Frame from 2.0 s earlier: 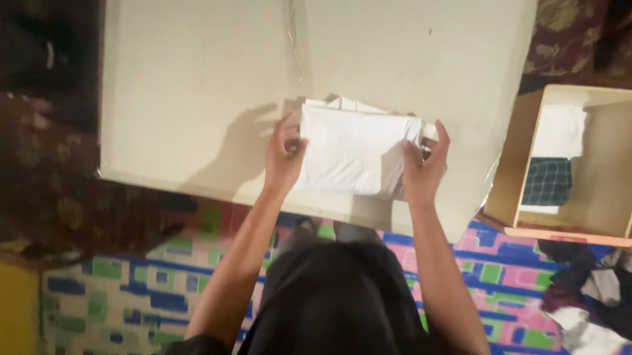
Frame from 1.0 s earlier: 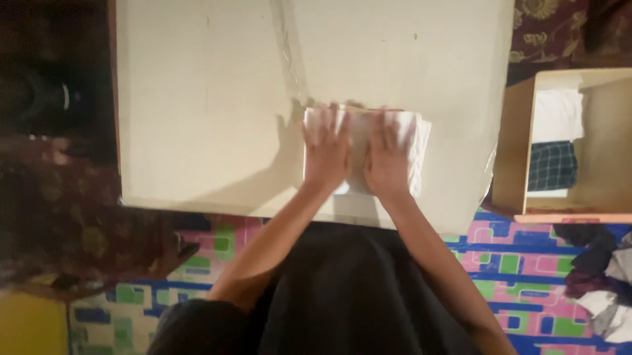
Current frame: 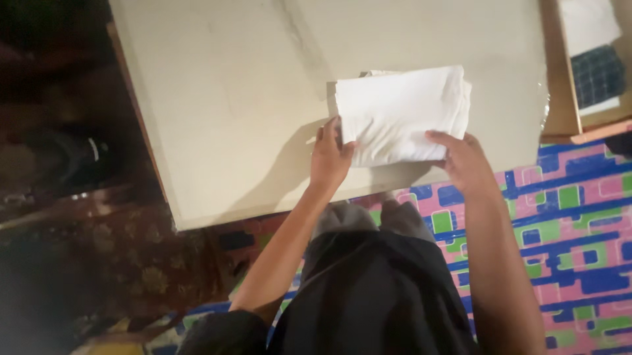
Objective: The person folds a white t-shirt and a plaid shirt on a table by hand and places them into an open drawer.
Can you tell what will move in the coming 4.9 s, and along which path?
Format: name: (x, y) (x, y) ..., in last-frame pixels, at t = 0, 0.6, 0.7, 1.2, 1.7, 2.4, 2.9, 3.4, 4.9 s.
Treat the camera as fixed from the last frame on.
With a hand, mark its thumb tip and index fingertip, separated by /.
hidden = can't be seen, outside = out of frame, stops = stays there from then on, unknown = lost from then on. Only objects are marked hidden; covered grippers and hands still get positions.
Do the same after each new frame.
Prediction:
folded white t-shirt: (400, 116) (565, 220) (589, 258) (602, 335) outside outside outside stops
left hand: (354, 143)/(337, 118) (496, 221)/(506, 237) (528, 211)/(547, 228) (558, 298)/(552, 275) (586, 231)/(585, 209) outside outside outside outside
right hand: (433, 135)/(433, 132) outside/(631, 226) outside outside outside outside outside outside outside

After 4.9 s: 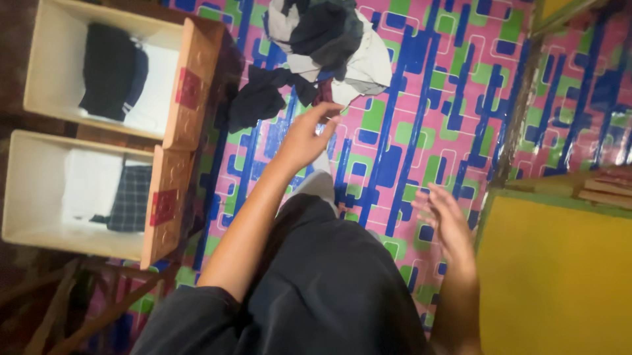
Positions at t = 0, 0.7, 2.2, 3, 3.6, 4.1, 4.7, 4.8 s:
green and blue plaid shirt: (341, 47) (341, 47) (341, 47) (261, 200) (261, 125) (291, 61) outside outside
left hand: (338, 122)/(341, 108) (317, 109)/(320, 97) (306, 83)/(310, 71) (275, 189)/(292, 192) (269, 149)/(287, 153) (266, 135)/(291, 136) (364, 19)/(360, 17) (369, 10)/(372, 11)
right hand: (435, 195)/(428, 185) (387, 157)/(379, 151) (326, 143)/(324, 147) (302, 261)/(294, 258) (366, 203)/(370, 183) (362, 41)/(341, 39) (371, 70)/(360, 70) (394, 59)/(385, 49)

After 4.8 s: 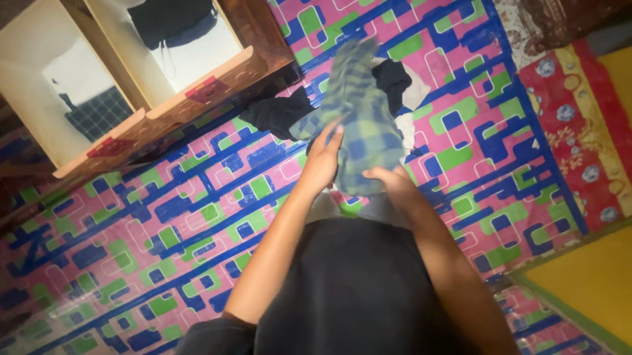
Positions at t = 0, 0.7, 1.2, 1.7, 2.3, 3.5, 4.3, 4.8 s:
green and blue plaid shirt: (357, 126) (332, 84) (269, 160) (218, 287) (167, 351) outside outside outside
left hand: (341, 127)/(346, 116) (319, 97)/(306, 96) (238, 198)/(236, 175) outside (169, 333)/(165, 329) outside unknown
right hand: (368, 168)/(360, 152) (447, 40)/(441, 15) (326, 118)/(302, 115) (232, 119)/(223, 124) outside outside unknown

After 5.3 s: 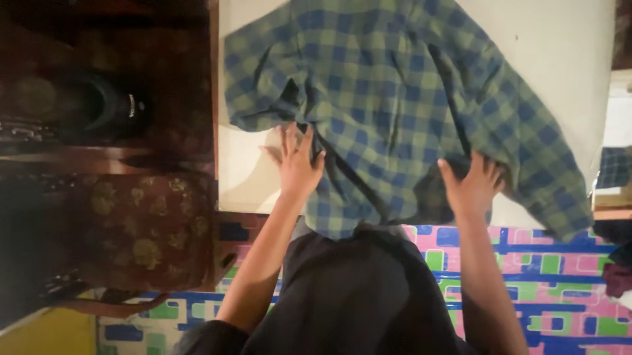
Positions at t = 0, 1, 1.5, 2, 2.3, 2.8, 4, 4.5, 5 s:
green and blue plaid shirt: (380, 104) (405, 112) (409, 126) (400, 116) (394, 124) (362, 121) (393, 127) (397, 120) (379, 123)
left hand: (323, 154)/(310, 128) (344, 210)/(340, 177) (348, 210)/(334, 189) (258, 121)/(234, 118) (218, 92)/(213, 89) (162, 93)/(150, 72) (333, 12)/(331, 7) (378, 175)/(365, 149) (319, 191)/(303, 168)
right hand: (441, 165)/(477, 148) (488, 170)/(509, 149) (492, 215)/(516, 183) (337, 182)/(352, 149) (320, 164)/(331, 148) (295, 174)/(300, 157) (451, 8)/(455, 9) (460, 175)/(463, 157) (448, 220)/(476, 215)

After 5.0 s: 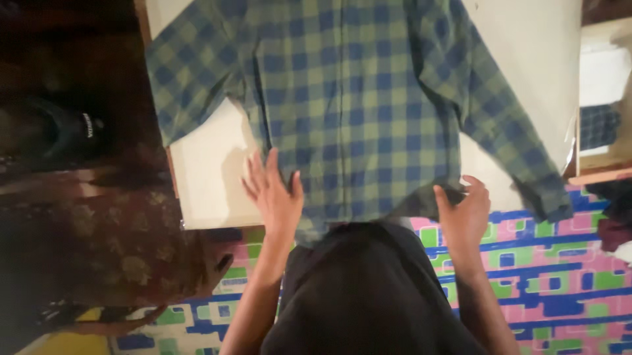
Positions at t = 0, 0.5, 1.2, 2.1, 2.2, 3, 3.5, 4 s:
green and blue plaid shirt: (351, 94) (358, 102) (361, 108) (361, 133) (361, 133) (388, 129) (391, 123) (356, 114)
left hand: (298, 174)/(276, 153) (299, 195)/(281, 182) (310, 202)/(296, 201) (287, 250)/(257, 216) (283, 249)/(257, 215) (288, 243)/(281, 239) (305, 245)/(306, 237) (307, 219)/(308, 212)
right hand: (438, 188)/(467, 178) (448, 203)/(464, 201) (466, 194)/(464, 190) (448, 227)/(446, 212) (450, 219)/(450, 206) (530, 192)/(513, 179) (502, 196)/(494, 198) (563, 178)/(569, 172)

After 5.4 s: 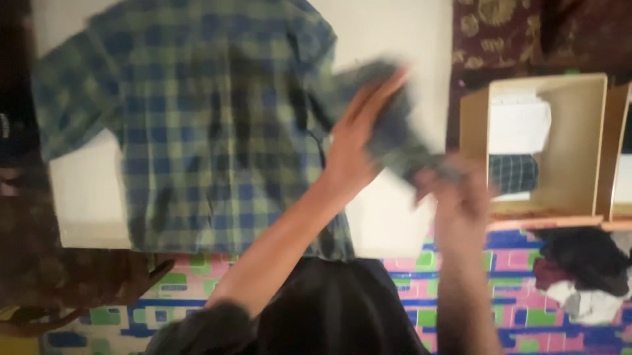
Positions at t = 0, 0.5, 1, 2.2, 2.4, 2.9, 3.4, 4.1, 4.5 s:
green and blue plaid shirt: (225, 123) (232, 124) (217, 129) (208, 120) (203, 122) (197, 118) (211, 126) (221, 144) (222, 149)
left hand: (416, 150)/(404, 85) (375, 143)/(394, 117) (309, 47)/(324, 23) (433, 69)/(428, 60) (442, 65)/(450, 40) (441, 44)/(459, 28) (337, 103)/(342, 82) (322, 29)/(326, 12) (321, 92)/(305, 65)
right hand: (433, 177)/(444, 167) (482, 144)/(465, 144) (436, 104)/(420, 105) (477, 105)/(441, 95) (488, 94)/(468, 86) (520, 125)/(513, 110) (459, 132)/(476, 118) (450, 66)/(457, 84) (344, 92)/(356, 59)

